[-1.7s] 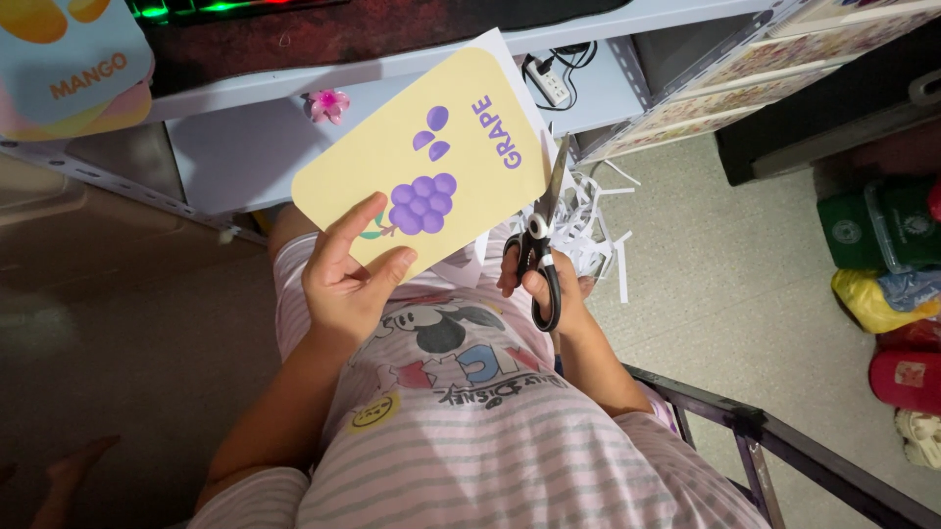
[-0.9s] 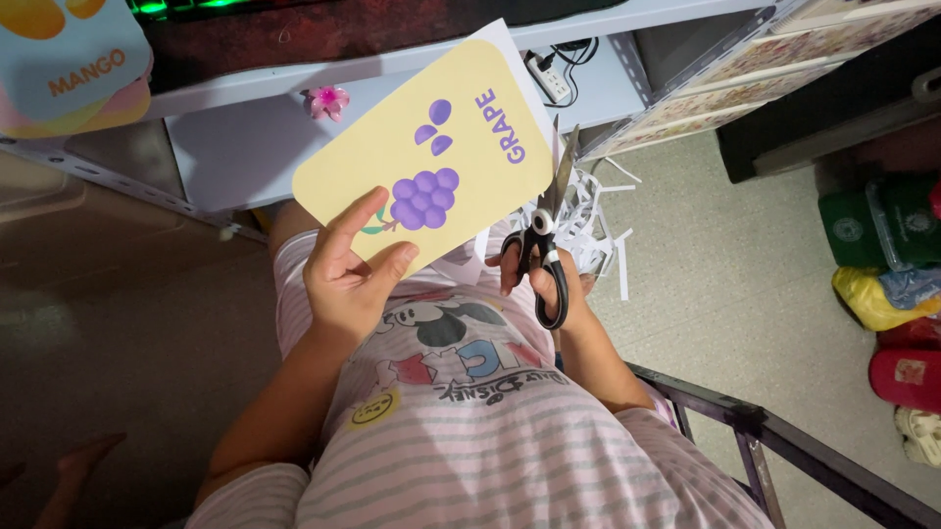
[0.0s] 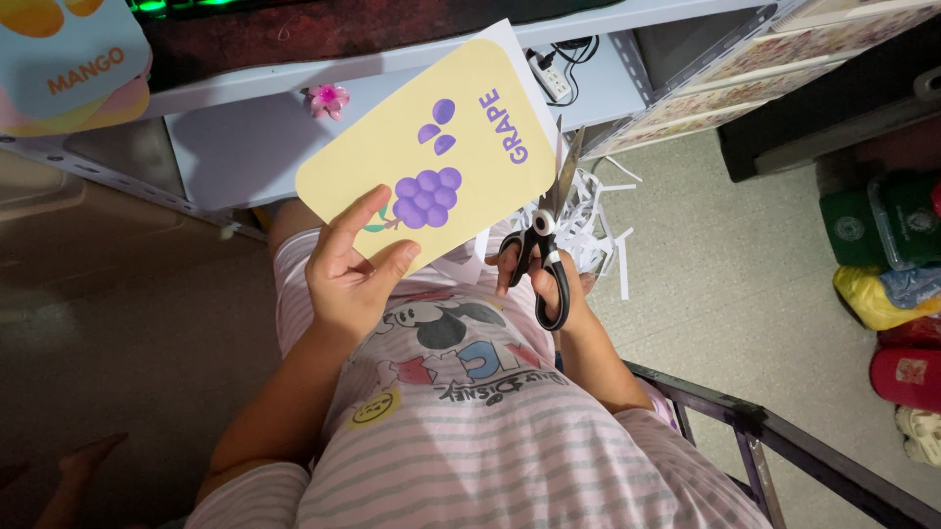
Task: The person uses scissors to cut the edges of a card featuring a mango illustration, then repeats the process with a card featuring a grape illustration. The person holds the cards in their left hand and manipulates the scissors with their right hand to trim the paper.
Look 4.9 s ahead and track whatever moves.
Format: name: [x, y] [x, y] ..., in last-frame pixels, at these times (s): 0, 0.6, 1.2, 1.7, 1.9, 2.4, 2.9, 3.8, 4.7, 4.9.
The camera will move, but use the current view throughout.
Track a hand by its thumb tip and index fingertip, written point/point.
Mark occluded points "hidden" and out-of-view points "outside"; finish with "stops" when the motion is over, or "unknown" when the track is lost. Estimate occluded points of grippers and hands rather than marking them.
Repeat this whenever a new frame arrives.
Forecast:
yellow grape card: [426, 157] [426, 157] [422, 160] [428, 164] [428, 164] [424, 163] [412, 154] [402, 149] [389, 145] [388, 146]
black-handled scissors: [544, 223] [544, 223] [541, 226] [543, 223] [543, 223] [540, 224] [534, 228] [528, 231] stops
left hand: [413, 247]/[379, 197] [412, 245]/[379, 195] [412, 250]/[376, 200] [412, 252]/[378, 201] [413, 250]/[379, 201] [411, 247]/[376, 198] [396, 231]/[361, 182] [394, 226]/[344, 173] [376, 220]/[333, 172] [373, 224]/[332, 173]
right hand: [540, 275]/[505, 271] [540, 278]/[501, 265] [539, 279]/[499, 268] [537, 274]/[502, 270] [537, 274]/[503, 272] [536, 272]/[505, 279] [526, 277]/[503, 280] [522, 281]/[500, 290] [518, 281]/[505, 295] [517, 281]/[505, 297]

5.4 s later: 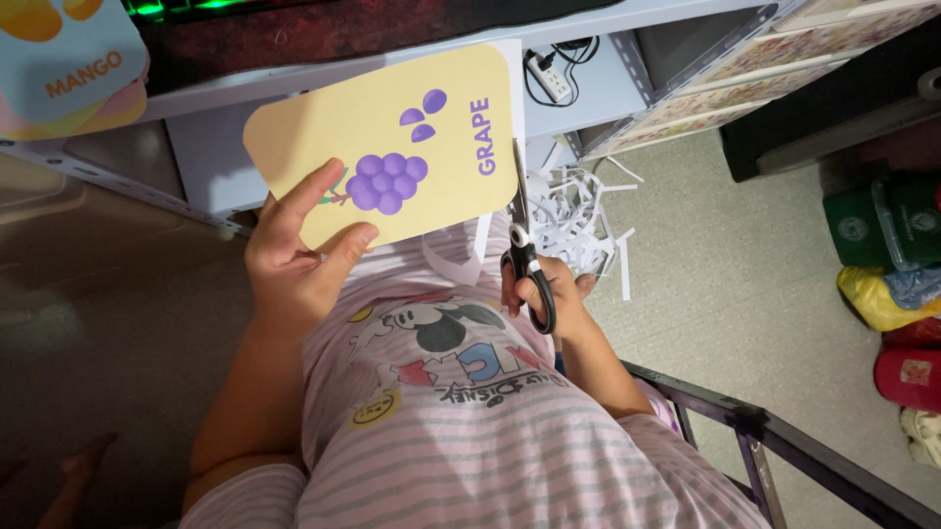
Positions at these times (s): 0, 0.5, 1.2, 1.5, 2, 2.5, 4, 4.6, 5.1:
yellow grape card: [384, 148] [408, 170] [418, 182] [426, 193] [443, 211] [432, 169] [414, 181] stops
black-handled scissors: [520, 235] [528, 236] [535, 244] [540, 249] [554, 229] [537, 223] stops
left hand: [368, 227]/[328, 172] [389, 242]/[354, 192] [400, 246]/[373, 198] [401, 254]/[384, 206] [404, 262]/[397, 218] [358, 207]/[328, 167] [428, 245]/[387, 204] [434, 248]/[393, 208] [435, 250]/[397, 209]
right hand: [516, 282]/[509, 300] [506, 280]/[510, 296] [504, 280]/[501, 288] [507, 274]/[503, 290] [520, 271]/[515, 286] [510, 267]/[506, 286] [496, 277]/[487, 281] [499, 274]/[490, 277] [497, 270]/[491, 272]

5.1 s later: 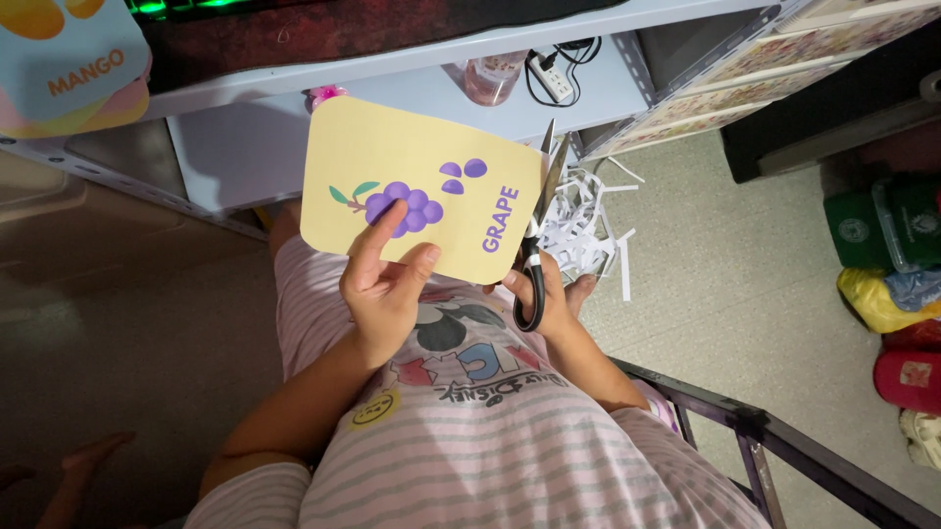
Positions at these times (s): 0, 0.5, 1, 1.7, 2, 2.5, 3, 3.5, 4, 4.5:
yellow grape card: [419, 188] [419, 188] [409, 176] [389, 145] [380, 134] [377, 124] [388, 124] [387, 123] [385, 121] [393, 97]
black-handled scissors: [532, 229] [531, 229] [528, 229] [520, 233] [518, 237] stops
left hand: [436, 251]/[397, 210] [435, 252]/[397, 212] [423, 240]/[381, 199] [386, 210]/[333, 165] [382, 205]/[326, 158] [375, 196]/[324, 150] [386, 197]/[337, 147] [383, 195]/[337, 145] [381, 196]/[333, 142] [384, 166]/[343, 114]
right hand: [497, 272]/[491, 274] [499, 269]/[491, 273] [499, 272]/[491, 287] [499, 279]/[497, 291] stops

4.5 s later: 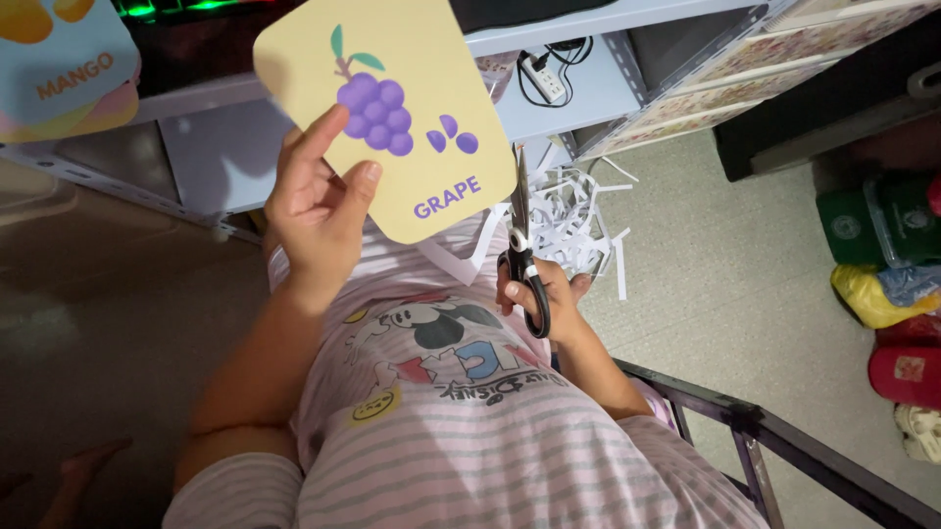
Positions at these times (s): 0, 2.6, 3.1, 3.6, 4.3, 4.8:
yellow grape card: [387, 100] outside stops
black-handled scissors: [519, 241] [555, 183] [542, 174] [559, 151] [648, 163] [756, 164]
dragonfruit and mangosteen printed sheet: hidden hidden hidden hidden [577, 152] [700, 120]
right hand: [499, 285]/[499, 295] [541, 206]/[553, 210] [519, 202]/[541, 195] [513, 182]/[520, 180] [607, 168]/[579, 166] [674, 168]/[674, 179]

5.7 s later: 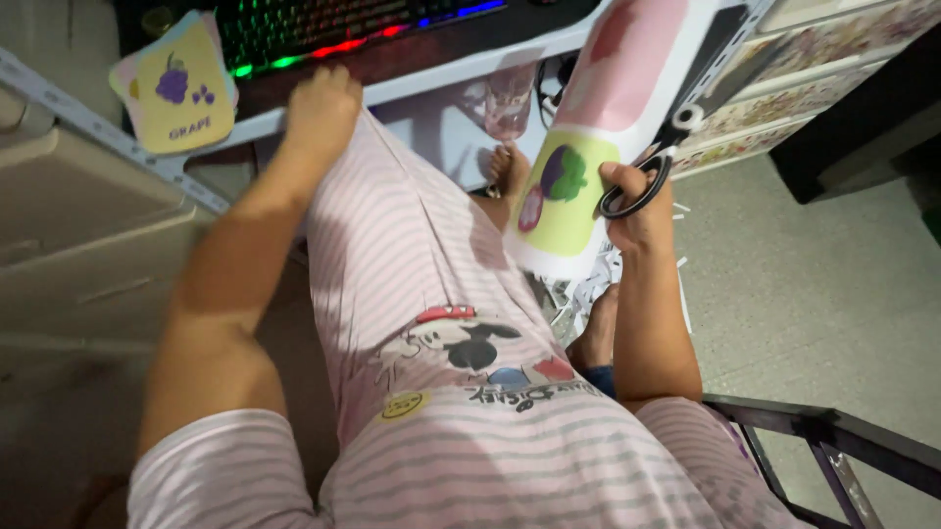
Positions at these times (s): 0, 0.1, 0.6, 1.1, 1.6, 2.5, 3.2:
black-handled scissors: [682, 122] [666, 121] [521, 122] [531, 93] [529, 88] [534, 115] [475, 154]
dragonfruit and mangosteen printed sheet: [600, 129] [594, 139] [476, 167] [369, 154] [378, 125] [334, 114] [325, 112]
left hand: [351, 95]/[347, 97] [376, 147]/[370, 144] [405, 150]/[415, 102] [288, 114]/[282, 104] [310, 125]/[300, 128] [294, 180]/[284, 160] [293, 183]/[279, 175]
right hand: [606, 168]/[619, 174] [566, 151]/[599, 155] [511, 191]/[512, 170] [500, 121]/[509, 102] [485, 134]/[501, 126] [491, 152]/[506, 148] [471, 184]/[460, 208]

